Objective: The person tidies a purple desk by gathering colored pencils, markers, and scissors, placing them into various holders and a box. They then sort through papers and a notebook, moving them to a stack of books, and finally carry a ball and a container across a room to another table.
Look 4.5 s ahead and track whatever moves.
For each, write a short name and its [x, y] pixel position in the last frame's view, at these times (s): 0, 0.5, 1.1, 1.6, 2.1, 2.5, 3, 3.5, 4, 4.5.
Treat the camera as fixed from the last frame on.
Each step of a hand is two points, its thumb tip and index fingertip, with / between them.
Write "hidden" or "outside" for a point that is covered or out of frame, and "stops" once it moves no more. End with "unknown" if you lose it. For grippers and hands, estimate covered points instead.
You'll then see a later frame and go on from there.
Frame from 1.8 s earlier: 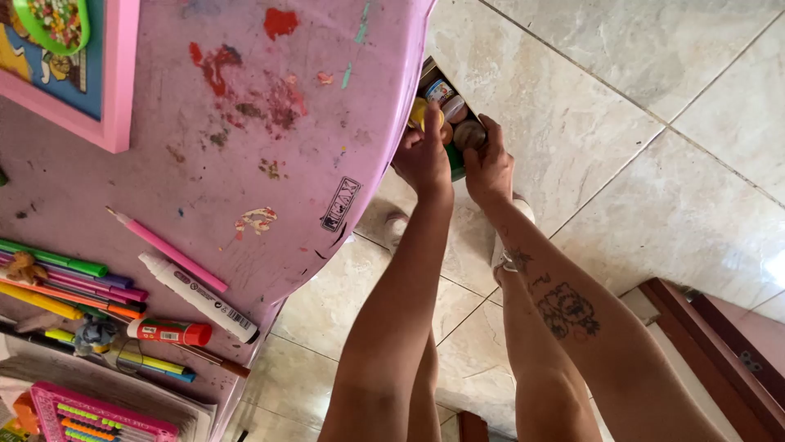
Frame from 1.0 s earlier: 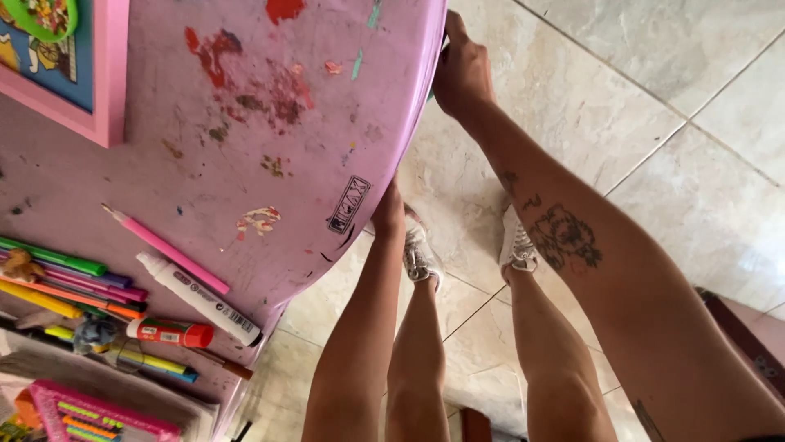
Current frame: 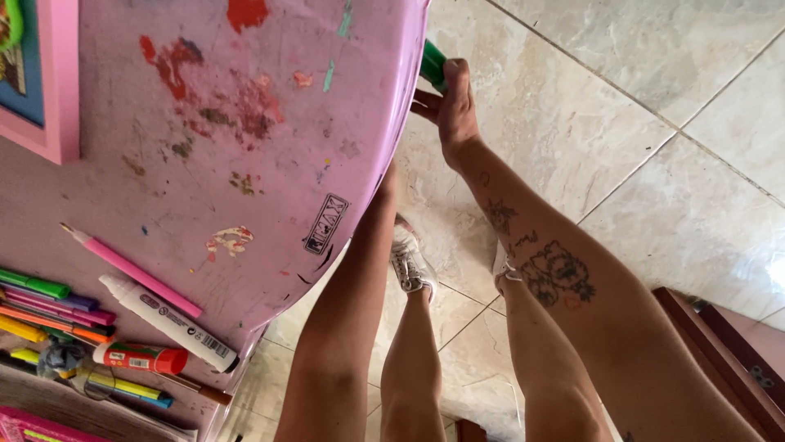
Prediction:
white marker with barcode: [169, 323] [169, 323] [169, 323] [169, 323] outside outside outside outside hidden hidden
bright pink pen: [134, 270] [134, 270] [134, 270] [134, 270] [134, 270] [134, 270] [118, 264] outside outside hidden
left hand: [349, 144]/[352, 128] [375, 161]/[394, 143] [432, 218]/[431, 201] outside/[348, 438] outside outside outside outside unknown
right hand: [454, 58]/[429, 67] [394, 150]/[403, 141] [411, 154]/[414, 147] outside outside outside [121, 350]/[113, 299] outside unknown

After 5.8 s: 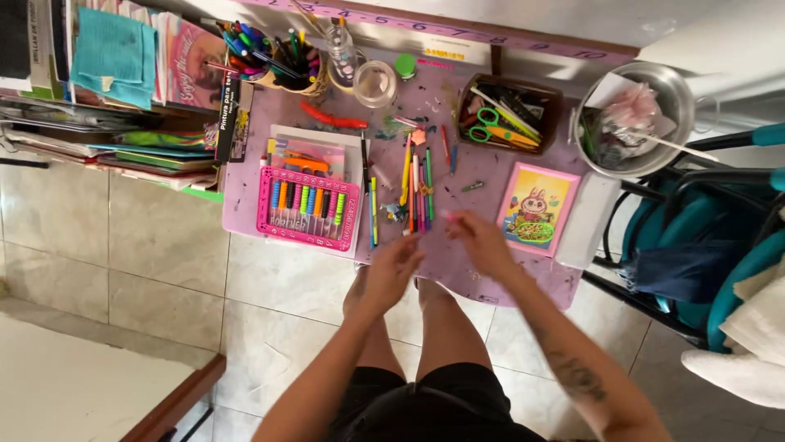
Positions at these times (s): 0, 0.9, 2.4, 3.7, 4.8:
bunch of colored markers: [421, 187] [421, 187] [420, 165] [290, 56] [302, 59]
left hand: [421, 256]/[418, 239] [379, 260]/[379, 255] [410, 164]/[405, 161] [271, 73]/[271, 65] [255, 76]/[250, 68]
right hand: [454, 227]/[450, 218] [493, 197]/[494, 193] [416, 170]/[429, 167] [262, 41]/[278, 40] [306, 112]/[302, 99]

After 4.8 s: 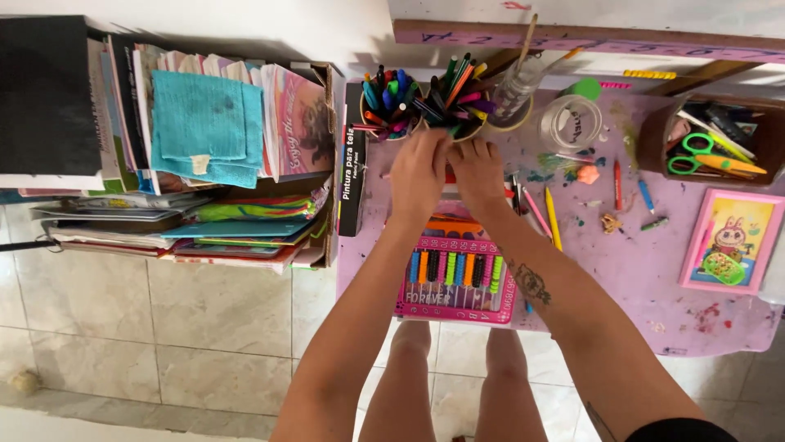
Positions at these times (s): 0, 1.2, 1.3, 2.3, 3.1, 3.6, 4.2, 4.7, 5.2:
bunch of colored markers: [456, 103] [454, 126] [457, 122] [451, 125] stops
red pencil: [618, 184] [618, 184] [618, 184] [618, 184] hidden hidden [758, 134] hidden hidden
short green crayon: [654, 223] [654, 223] [654, 223] [654, 223] [659, 227] [662, 229] [777, 133] hidden hidden
yellow pencil: [553, 217] [553, 217] [553, 217] [553, 217] [553, 217] [553, 217] [553, 217] [553, 217] [574, 207]
left hand: [447, 141]/[438, 131] [395, 160]/[386, 132] [396, 150]/[388, 130] [556, 228]/[556, 221] [568, 215]/[573, 229] [631, 210]/[627, 211] [652, 255]/[657, 243] [543, 307]/[538, 299] [541, 304]/[538, 292]
right hand: [459, 166]/[453, 151] [465, 163]/[457, 151] [460, 163]/[458, 152] [595, 211]/[598, 204] [650, 205]/[662, 196] [692, 237]/[695, 222] outside [595, 282]/[604, 268] [571, 217]/[578, 207]

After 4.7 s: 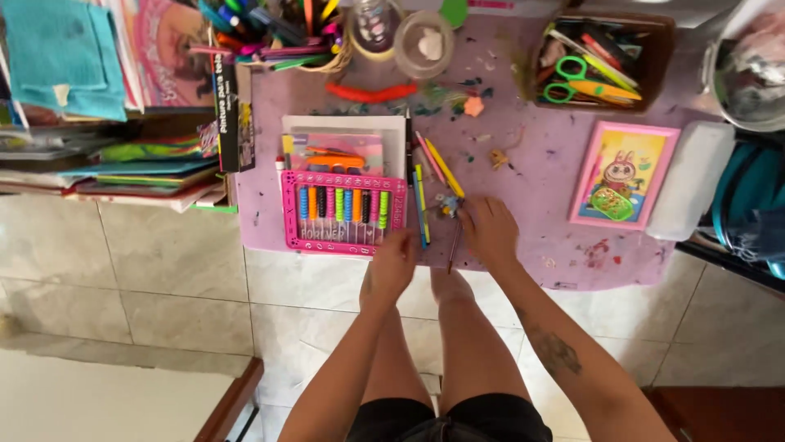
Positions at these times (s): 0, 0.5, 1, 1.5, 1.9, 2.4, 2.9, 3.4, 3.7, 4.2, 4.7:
yellow pencil: [444, 167] [459, 141] [427, 172] [416, 177] [416, 175] [327, 110] [299, 57] [406, 163] [394, 207] [424, 217] [633, 199]
neon yellow and blue markers: [421, 206] [421, 206] [421, 206] [421, 206] [421, 208] [342, 151] [305, 86] [271, 27] stops
pink abacus: [345, 214] [345, 214] [345, 214] [345, 214] [345, 214] [345, 214] [345, 214] [345, 214] [336, 217] [353, 226] [527, 175]
left hand: [413, 240]/[412, 233] [410, 237]/[409, 226] [421, 239]/[411, 220] [409, 238]/[401, 215] [392, 210]/[387, 197] [284, 104]/[288, 90] [260, 58]/[263, 53] [249, 151]/[236, 130] [275, 223]/[256, 208] [281, 227]/[281, 222] [442, 184]/[387, 128]
right hand: [462, 214]/[470, 200] [454, 151]/[463, 142] [421, 184]/[440, 179] [406, 193]/[426, 188] [414, 182]/[431, 175] [317, 121]/[322, 101] [296, 55]/[295, 44] [398, 170]/[403, 156] [370, 212]/[396, 202] [405, 219]/[410, 210] [597, 216]/[605, 188]

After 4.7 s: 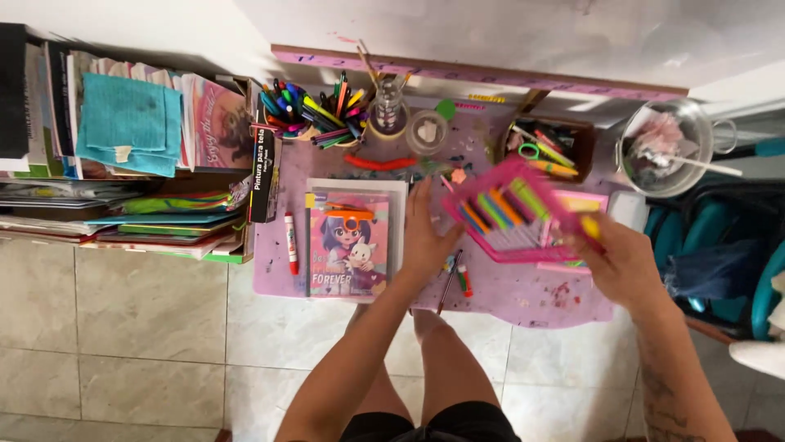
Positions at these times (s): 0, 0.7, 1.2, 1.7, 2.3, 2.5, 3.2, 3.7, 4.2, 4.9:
yellow pencil: [590, 227] [465, 120] [483, 159] [528, 194] [488, 188] [475, 187] [493, 165] [529, 145] [526, 131] [519, 167]
pink abacus: [518, 216] [484, 187] [476, 95] [490, 100] stops
small green-lidded jar: [445, 109] [468, 133] [484, 151] [515, 195] [533, 192] stops
peach flower-shaped eraser: [459, 176] [459, 176] [459, 176] [459, 176] [459, 176] [459, 176] [488, 165] [512, 156] [514, 169] [512, 170]
left hand: [462, 220]/[429, 179] [409, 217]/[427, 194] [440, 98]/[455, 85] [470, 90]/[479, 79] [448, 167]/[449, 155] [446, 266]/[448, 261] [434, 270]/[437, 263] [433, 283]/[435, 276] [430, 287]/[432, 280] [448, 290]/[452, 282]
right hand: [570, 237]/[573, 220] [451, 123]/[451, 101] [477, 169]/[487, 144] [521, 200]/[534, 183] [518, 208]/[546, 195] [469, 192]/[477, 171] [486, 173]/[491, 162] [517, 148]/[529, 140] [518, 145]/[527, 143] [508, 175]/[525, 156]

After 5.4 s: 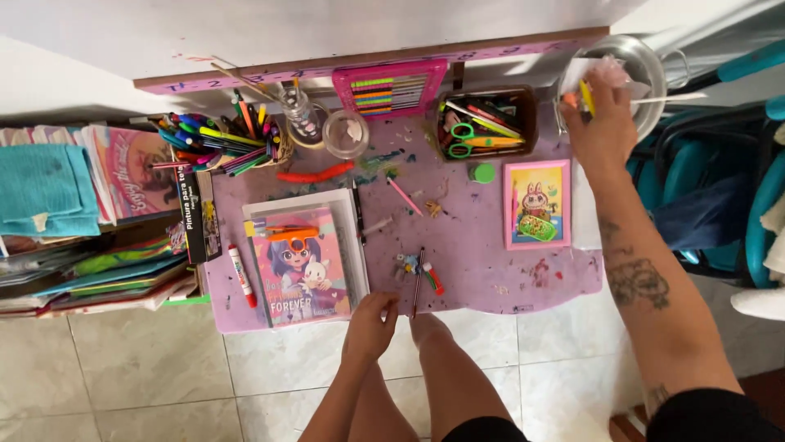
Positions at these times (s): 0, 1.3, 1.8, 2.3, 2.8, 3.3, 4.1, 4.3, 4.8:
yellow pencil: [587, 97] [402, 220] [528, 181] [584, 143] [357, 205] [364, 240] [399, 328] [400, 359] [504, 292]
black pen: [358, 211] [358, 211] [358, 211] [358, 211] [360, 217] [340, 228] [380, 177] [393, 160] [477, 130]
left hand: [393, 306]/[394, 297] [372, 305]/[373, 299] [370, 310]/[370, 301] [379, 306]/[379, 299] [367, 316]/[367, 311] [319, 265]/[317, 250] [223, 150]/[219, 151] [365, 178]/[366, 168] [470, 145]/[477, 138]
right hand: [573, 100]/[601, 71] [395, 229]/[387, 211] [511, 176]/[525, 165] [570, 148]/[578, 142] [351, 215]/[365, 207] [340, 235]/[347, 239] [385, 306]/[382, 308] [392, 322]/[389, 327] [509, 286]/[506, 274]

